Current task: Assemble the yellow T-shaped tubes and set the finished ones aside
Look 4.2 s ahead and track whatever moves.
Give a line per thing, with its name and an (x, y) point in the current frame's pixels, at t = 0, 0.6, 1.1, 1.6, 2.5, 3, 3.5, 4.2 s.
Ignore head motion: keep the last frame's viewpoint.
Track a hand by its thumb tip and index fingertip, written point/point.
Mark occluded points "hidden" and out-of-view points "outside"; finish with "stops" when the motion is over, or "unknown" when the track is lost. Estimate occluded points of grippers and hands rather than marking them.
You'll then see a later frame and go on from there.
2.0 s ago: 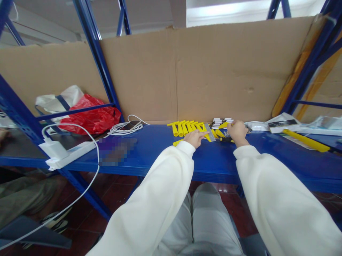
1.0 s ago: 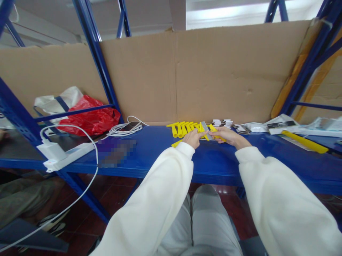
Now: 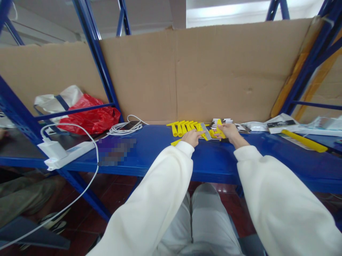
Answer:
small yellow clamp plate: (220, 125) (215, 124) (212, 125) (210, 128) (206, 132) (207, 132) (207, 131) (207, 136)
left hand: (198, 135)/(204, 132) (199, 136)/(204, 132) (200, 137)/(205, 132) (200, 137)/(201, 122) (201, 137)/(201, 122) (201, 135)/(206, 129) (200, 136)/(206, 130) (200, 137)/(206, 132)

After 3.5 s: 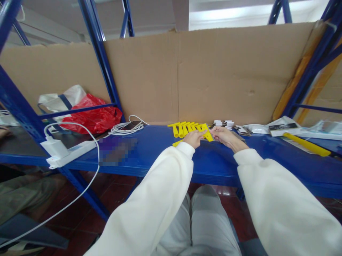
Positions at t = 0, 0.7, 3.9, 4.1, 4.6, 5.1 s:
small yellow clamp plate: (207, 133) (208, 138) (209, 141) stops
left hand: (201, 137)/(207, 132) (201, 138)/(207, 134) (204, 142)/(209, 138) stops

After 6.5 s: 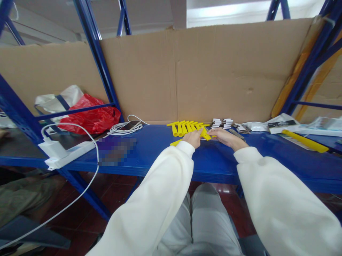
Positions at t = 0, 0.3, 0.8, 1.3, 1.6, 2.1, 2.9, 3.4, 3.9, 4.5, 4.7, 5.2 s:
yellow T-shaped tube handle: (190, 138) (190, 138) (190, 138) (190, 138) (190, 139) (190, 138) (190, 138) (190, 138) (191, 141) (191, 145) stops
small yellow clamp plate: (205, 134) (205, 133) (206, 133) (206, 134) (206, 135) (206, 135) (206, 135) (206, 132) (201, 131) (195, 130) (198, 131) (199, 131)
right hand: (203, 134)/(206, 135) (202, 135)/(206, 135) (217, 129)/(217, 131) unknown

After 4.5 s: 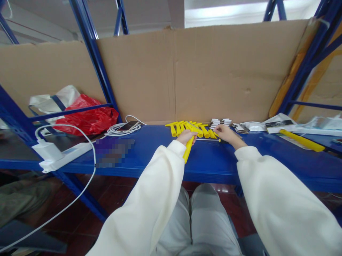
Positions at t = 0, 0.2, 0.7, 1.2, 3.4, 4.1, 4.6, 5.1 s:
black and yellow screwdriver: hidden hidden hidden hidden (221, 137) (210, 127) (222, 122) (236, 125)
left hand: (198, 134)/(196, 133) (202, 136)/(198, 136) (203, 135)/(200, 136) (203, 137)/(201, 137) (193, 130)/(191, 129) stops
right hand: (213, 130)/(213, 132) (205, 132)/(208, 133) (201, 133)/(205, 135) (202, 134)/(205, 135) (225, 138)/(223, 135) (215, 127)/(220, 121) (231, 109)/(232, 115) (253, 112)/(254, 112)

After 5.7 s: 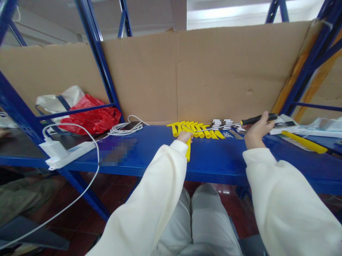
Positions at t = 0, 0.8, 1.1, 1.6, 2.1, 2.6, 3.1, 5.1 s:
black and yellow screwdriver: (241, 123) (241, 123) (241, 123) (240, 123) (238, 122) (236, 123) (234, 119) (232, 121)
right hand: (261, 106)/(260, 109) (262, 107)/(258, 111) (265, 112)/(266, 114) (260, 112)/(264, 115) (259, 114)/(260, 115) (254, 109)/(252, 117) (254, 105)/(253, 115) (253, 107)/(253, 120)

